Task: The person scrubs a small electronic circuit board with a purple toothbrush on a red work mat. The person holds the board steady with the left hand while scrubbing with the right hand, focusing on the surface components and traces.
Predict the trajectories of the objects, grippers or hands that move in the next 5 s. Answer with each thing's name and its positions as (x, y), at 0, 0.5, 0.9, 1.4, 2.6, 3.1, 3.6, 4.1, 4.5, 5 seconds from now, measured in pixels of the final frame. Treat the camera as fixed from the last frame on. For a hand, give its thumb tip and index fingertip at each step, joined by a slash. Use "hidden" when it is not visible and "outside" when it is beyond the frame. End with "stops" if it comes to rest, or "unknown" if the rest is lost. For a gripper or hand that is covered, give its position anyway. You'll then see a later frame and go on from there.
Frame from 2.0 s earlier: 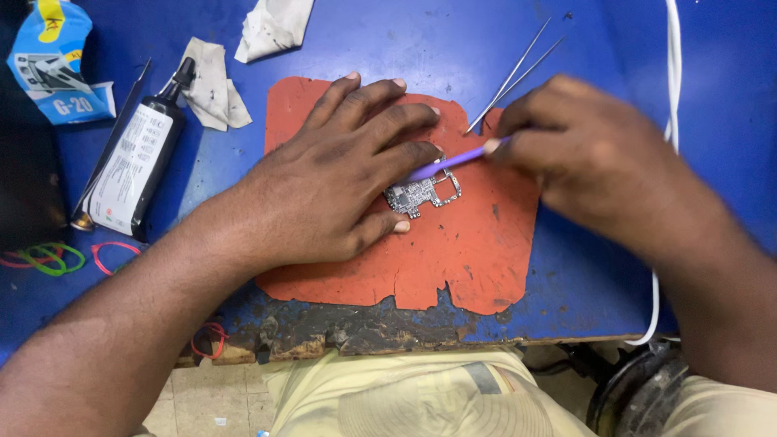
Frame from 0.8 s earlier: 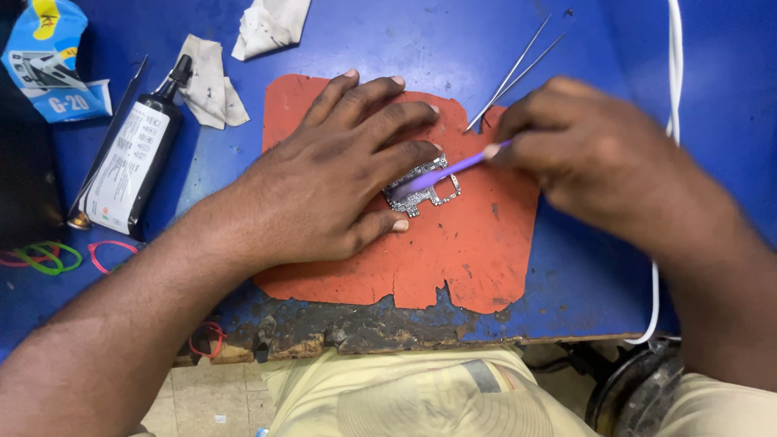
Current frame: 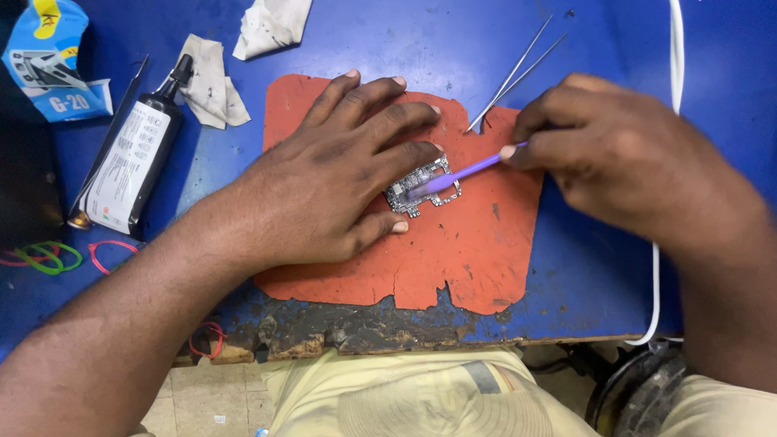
purple toothbrush: (488, 163) (469, 181) (472, 178) (482, 156) (485, 149) (472, 158) (478, 155) (479, 154) (468, 165) (491, 151)
right hand: (544, 159)/(508, 156) (546, 192)/(494, 185) (553, 193)/(499, 180) (522, 162)/(510, 159) (522, 156)/(508, 150) (519, 169)/(494, 161) (522, 164)/(497, 155) (522, 160)/(500, 155) (526, 174)/(493, 169) (529, 149)/(513, 152)

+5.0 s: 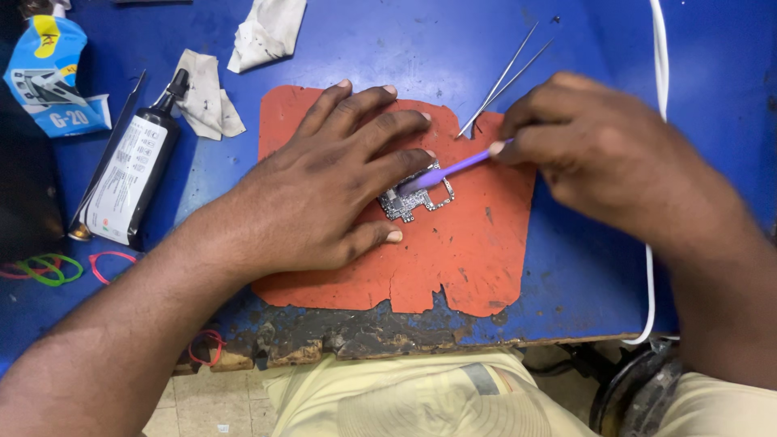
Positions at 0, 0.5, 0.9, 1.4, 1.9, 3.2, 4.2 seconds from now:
purple toothbrush: (482, 157) (463, 171) (455, 178) (484, 160) (461, 172) (475, 168) (483, 157)
right hand: (519, 154)/(503, 157) (516, 180)/(484, 174) (519, 187)/(482, 183) (527, 157)/(503, 156) (519, 182)/(486, 174) (524, 172)/(492, 166) (519, 156)/(499, 150)

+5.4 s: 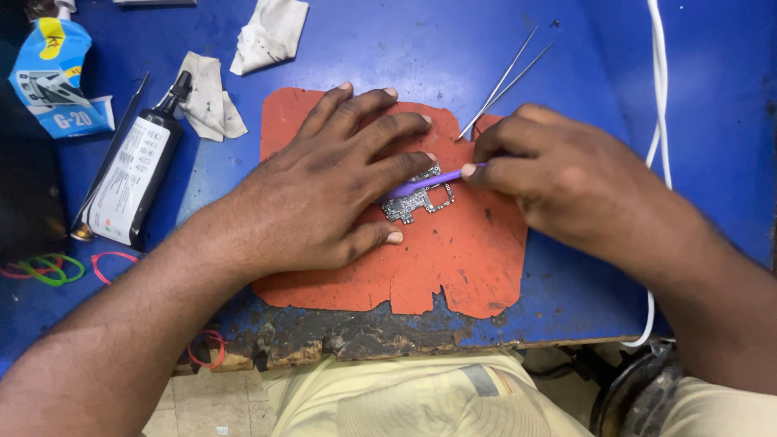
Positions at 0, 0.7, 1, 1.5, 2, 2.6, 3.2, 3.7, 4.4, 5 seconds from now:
purple toothbrush: (455, 176) (458, 175) (453, 178) (487, 156) (452, 179) (475, 163) (483, 160) (498, 154) (506, 117) (513, 118)
small circuit board: (416, 195) (417, 196) (416, 196) (418, 196) (416, 195) (418, 195) (436, 188) (445, 187) (426, 199) (428, 199)
left hand: (394, 243)/(427, 162) (394, 243)/(427, 162) (394, 243)/(426, 160) (394, 243)/(427, 162) (396, 241)/(427, 159) (385, 238)/(424, 163) (391, 242)/(430, 162) (408, 239)/(430, 158) (408, 231)/(413, 161) (410, 211)/(410, 142)
right hand: (514, 184)/(479, 180) (520, 190)/(484, 179) (516, 190)/(479, 183) (527, 152)/(502, 147) (523, 190)/(477, 183) (521, 171)/(495, 164) (519, 159)/(501, 152) (561, 146)/(536, 141) (556, 108)/(548, 94) (551, 118)/(556, 94)

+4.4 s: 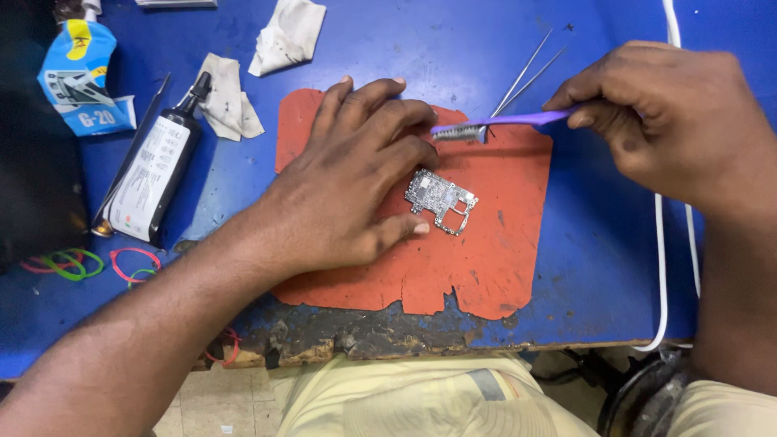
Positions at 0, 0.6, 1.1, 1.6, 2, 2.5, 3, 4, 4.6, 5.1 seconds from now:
purple toothbrush: (520, 119) (527, 120) (524, 109) (519, 126) (516, 157) (489, 182) (500, 157) (479, 176) (490, 166) (438, 205)
small circuit board: (439, 199) (442, 199) (440, 195) (426, 206) (424, 213) stops
left hand: (421, 231)/(427, 162) (424, 211)/(424, 143) (430, 243)/(413, 151) (387, 239)/(424, 161) (386, 230)/(437, 183) (384, 227)/(434, 186) (384, 225)/(436, 174) (385, 226)/(436, 167) (387, 229)/(434, 166) (459, 234)/(501, 174)
right hand: (571, 110)/(563, 96) (566, 120)/(571, 95) (558, 108)/(564, 81) (561, 122)/(562, 101) (559, 138)/(559, 123) (549, 170)/(524, 171) (565, 142)/(536, 147) (529, 168)/(514, 172) (541, 161)/(526, 161) (506, 190)/(501, 172)

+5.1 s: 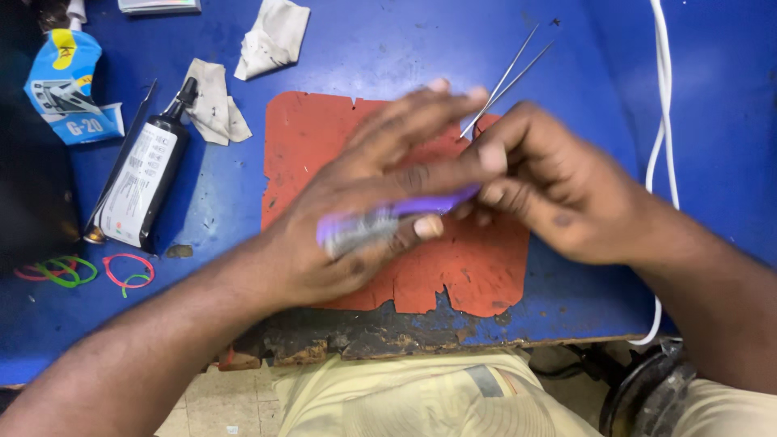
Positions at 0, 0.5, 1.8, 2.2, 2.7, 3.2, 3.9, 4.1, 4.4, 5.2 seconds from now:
purple toothbrush: (425, 205) (368, 179) (361, 193) (358, 191) (366, 195) (357, 175) (363, 181) (362, 177) (366, 178) (349, 160)
left hand: (443, 234)/(484, 174) (345, 185)/(346, 180) (336, 187)/(346, 191) (341, 190)/(355, 183) (358, 194)/(365, 191) (363, 180)/(361, 174) (365, 185)/(365, 182) (372, 177)/(370, 175) (373, 183)/(371, 181) (353, 165)/(359, 159)
right hand: (492, 190)/(487, 172) (734, 1)/outside (692, 8)/(689, 26) (680, 8)/(680, 27) (673, 11)/(673, 33) (575, 89)/(554, 83) (516, 123)/(508, 105) stops

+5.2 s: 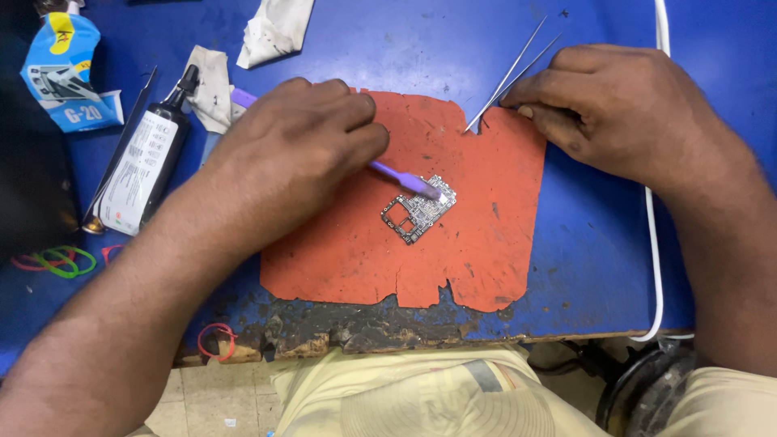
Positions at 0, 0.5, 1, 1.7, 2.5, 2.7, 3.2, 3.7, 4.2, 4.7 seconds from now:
purple toothbrush: (352, 154) (360, 165) (367, 171) (364, 168) (347, 155) (355, 146) (360, 149) (364, 144) (369, 156) (377, 166)
left hand: (356, 158)/(362, 153) (368, 166)/(369, 168) (377, 181)/(370, 177) (372, 174)/(370, 173) (346, 160)/(353, 156) (333, 151)/(358, 141) (362, 148)/(371, 143) (370, 145)/(383, 142) (380, 159)/(385, 154) (381, 172)/(383, 170)

